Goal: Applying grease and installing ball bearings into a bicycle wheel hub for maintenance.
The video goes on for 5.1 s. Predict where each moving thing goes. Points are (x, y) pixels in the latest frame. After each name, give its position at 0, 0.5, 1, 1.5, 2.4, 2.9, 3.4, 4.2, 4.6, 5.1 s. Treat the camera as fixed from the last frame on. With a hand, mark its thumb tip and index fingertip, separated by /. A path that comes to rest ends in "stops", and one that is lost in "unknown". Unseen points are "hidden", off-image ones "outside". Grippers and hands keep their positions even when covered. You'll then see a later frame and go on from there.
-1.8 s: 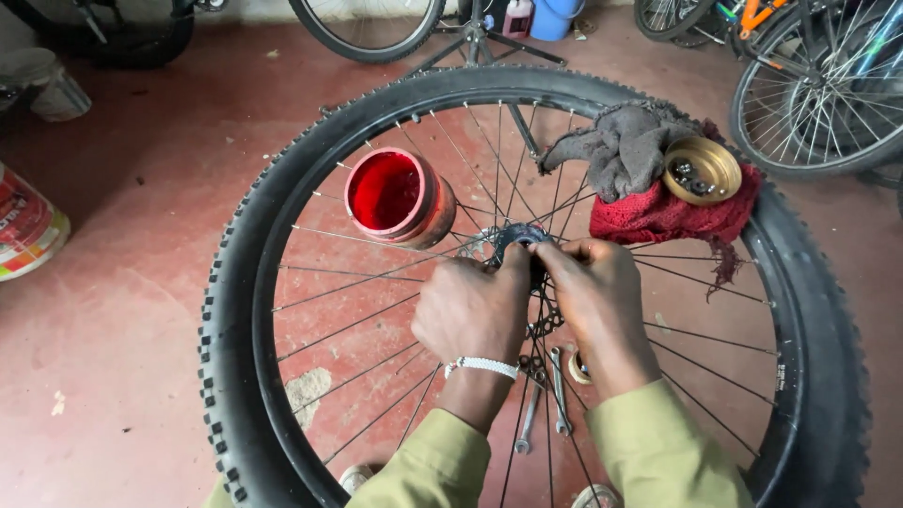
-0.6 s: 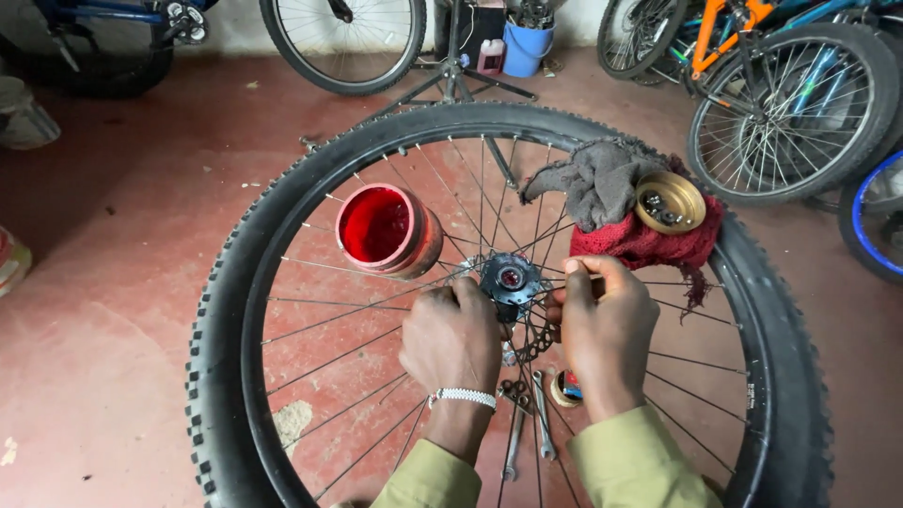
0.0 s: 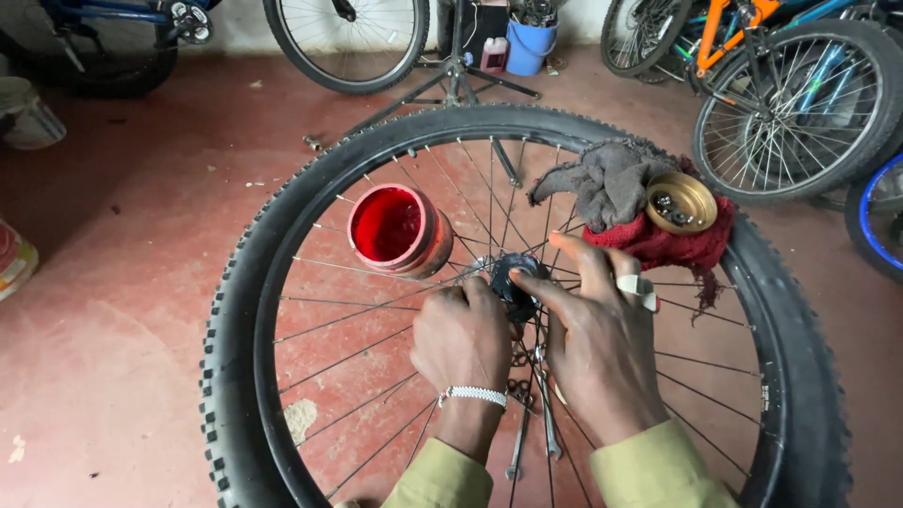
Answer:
gold lid holding ball bearings: (680, 203) (680, 203) (680, 203) (680, 203) (680, 203) (680, 203) (671, 224) (493, 275) (496, 284) (483, 283)
bunch of red and grey rags: (639, 212) (639, 212) (639, 212) (639, 212) (639, 212) (639, 212) (639, 212) (639, 212) (607, 218) (572, 198)
left hand: (468, 280)/(492, 319) (465, 281)/(488, 322) (469, 290)/(502, 328) (469, 290)/(505, 328) (479, 281)/(495, 328) (464, 285)/(491, 327) (471, 288)/(482, 324) (458, 244)/(488, 299) (462, 258)/(487, 308) (444, 255)/(466, 290)
right hand: (552, 315)/(517, 284) (553, 312)/(513, 288) (546, 292)/(545, 227) (567, 286)/(580, 233) (426, 217)/(382, 175) (548, 201)/(567, 173) (700, 246)/(695, 247) (527, 242)/(527, 257) (613, 206)/(630, 192) (434, 205)/(455, 223)

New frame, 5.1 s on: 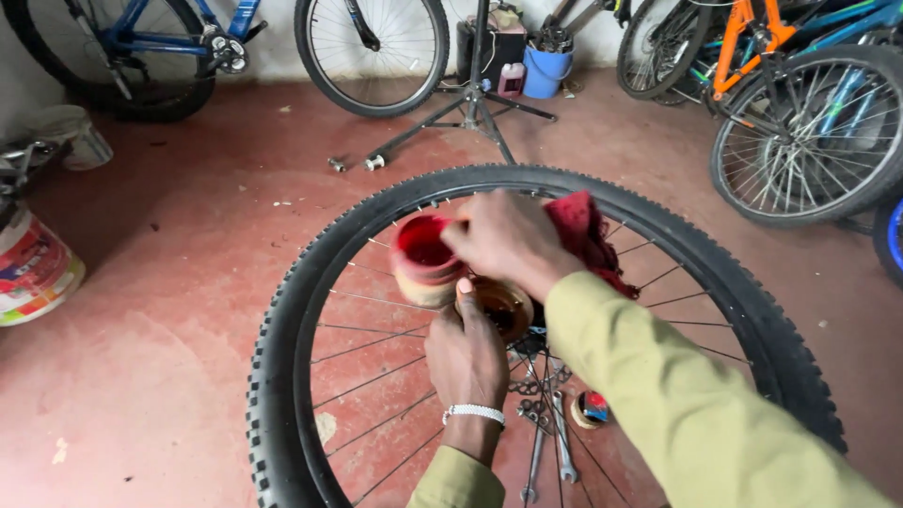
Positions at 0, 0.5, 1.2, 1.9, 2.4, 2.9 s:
bicycle wheel with knobby tire and brake disc: (525, 327) (524, 326) (533, 332) (558, 290) (498, 338) (474, 378)
open jar of red grease: (429, 260) (704, 188) (640, 371) (706, 311) (727, 292) (680, 363)
gold lid holding ball bearings: (498, 310) (495, 315) (497, 311) (519, 266) (472, 290) (462, 309)
bunch of red and grey rags: (586, 240) (737, 279) (768, 403) (755, 404) (752, 404) (704, 432)
left hand: (461, 281)/(482, 313) (460, 291)/(481, 334) (457, 286)/(485, 319) (481, 226)/(503, 257) (449, 256)/(471, 292) (441, 286)/(464, 314)
right hand: (451, 231)/(471, 248) (751, 201)/(743, 217) (681, 342)/(682, 353) unknown

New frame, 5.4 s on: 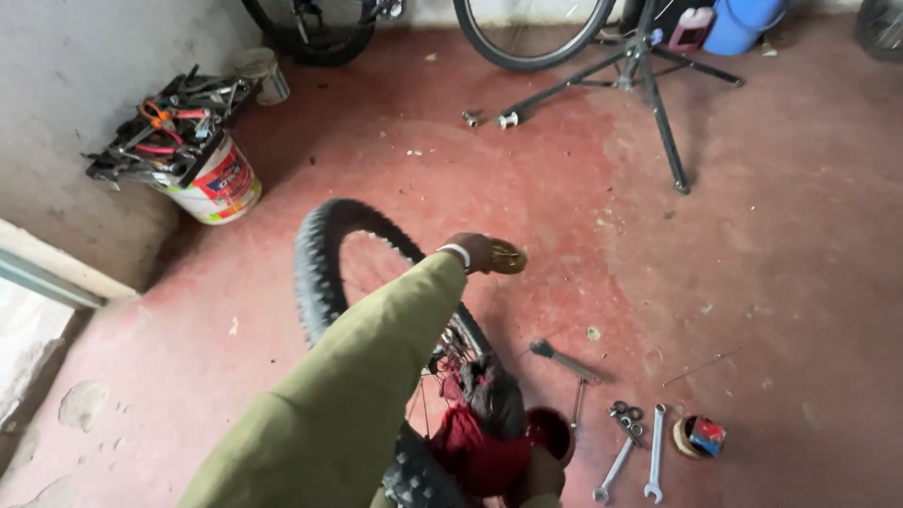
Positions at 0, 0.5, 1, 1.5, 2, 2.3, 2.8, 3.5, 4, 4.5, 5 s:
bicycle wheel with knobby tire and brake disc: (416, 364) (410, 376) (459, 367) (618, 334) (616, 380) (628, 378) (620, 367) stops
open jar of red grease: (545, 435) (558, 409) (574, 375) (870, 359) (874, 409) (857, 277) (750, 255) (761, 232) (761, 232) (761, 232) (732, 286)
gold lid holding ball bearings: (504, 257) (456, 274) (466, 292) (570, 251) (581, 297) (579, 291) (576, 292) (573, 287) (577, 287) (569, 289) (573, 283)
bunch of red and grey rags: (483, 423) (498, 415) (520, 405) outside outside outside outside outside outside outside outside
left hand: (491, 262)/(520, 263) (448, 254)/(444, 283) (464, 269)/(454, 300) (539, 224)/(545, 262) (549, 265)/(553, 304) (543, 265)/(552, 310) (538, 264)/(561, 284) (535, 262)/(566, 289) (538, 263)/(566, 287) (534, 265)/(561, 293) (540, 254)/(559, 278)

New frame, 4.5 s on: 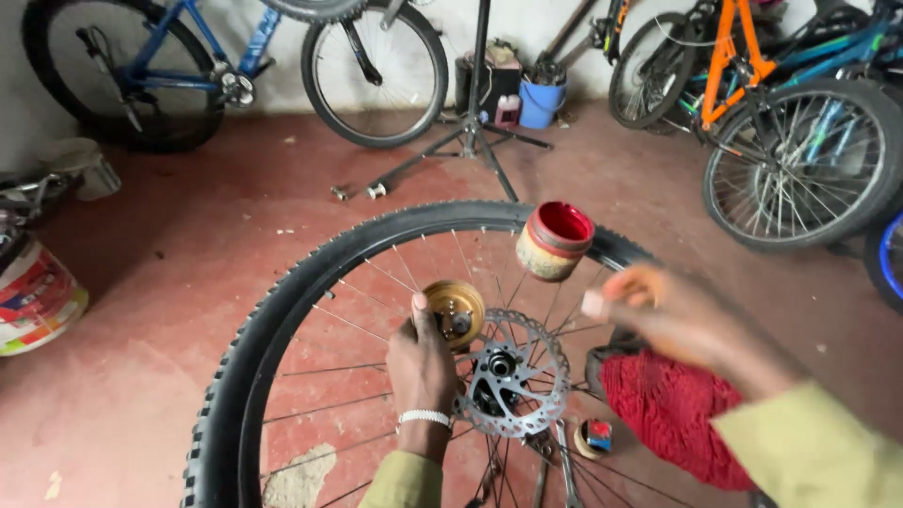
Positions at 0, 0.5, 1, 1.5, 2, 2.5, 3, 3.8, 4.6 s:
open jar of red grease: (555, 241) (556, 278) (567, 261) (560, 265) (559, 266) (567, 262) (573, 257) stops
right hand: (598, 308)/(609, 302) (565, 319)/(552, 243) (629, 267)/(590, 253) (607, 287)/(603, 284) (599, 288)/(564, 214) (621, 300)/(586, 244) (553, 364)/(521, 345) (533, 381)/(500, 362) (569, 384)/(526, 372)

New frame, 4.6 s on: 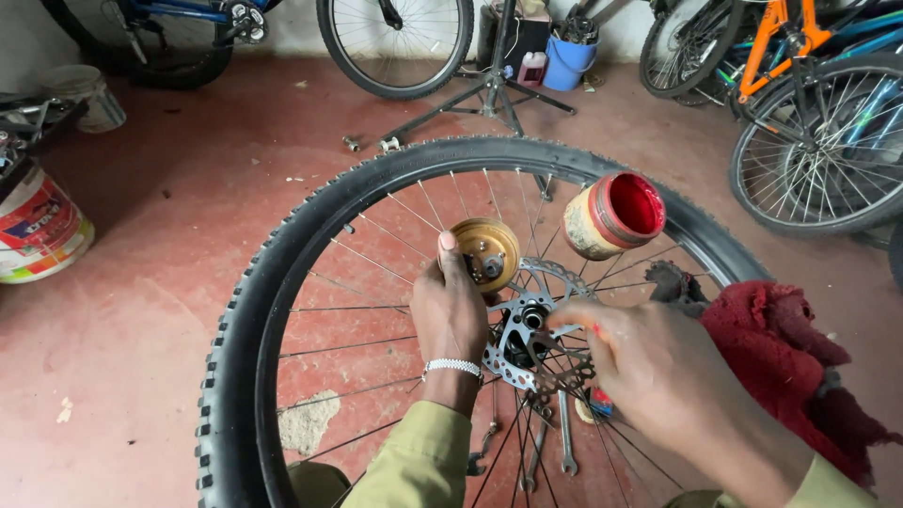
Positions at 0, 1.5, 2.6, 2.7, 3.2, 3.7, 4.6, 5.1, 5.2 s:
left hand: (442, 235)/(483, 268) (451, 227)/(486, 260) stops
right hand: (605, 344)/(559, 330) (639, 262)/(676, 134) (599, 236)/(628, 208) (583, 238)/(636, 202) (585, 244)/(644, 162) (602, 294)/(570, 283) (584, 310)/(561, 310) (620, 355)/(571, 316) (645, 334)/(561, 305)

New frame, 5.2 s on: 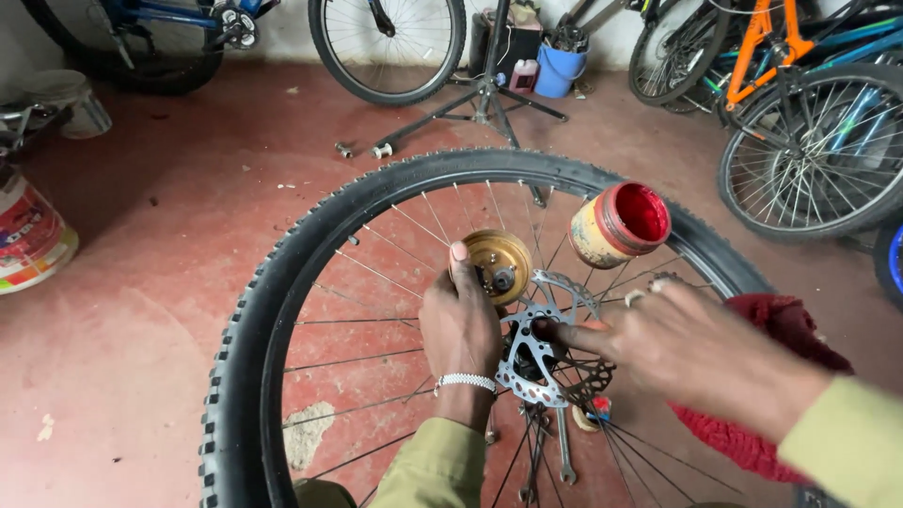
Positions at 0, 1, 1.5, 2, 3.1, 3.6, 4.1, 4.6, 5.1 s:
right hand: (640, 350)/(557, 321) (621, 310)/(568, 329) (632, 271)/(637, 230) (607, 256)/(610, 235) (623, 313)/(567, 291) (636, 323)/(566, 317) (624, 320)/(576, 319) (633, 349)/(561, 342) (604, 351)/(561, 341)

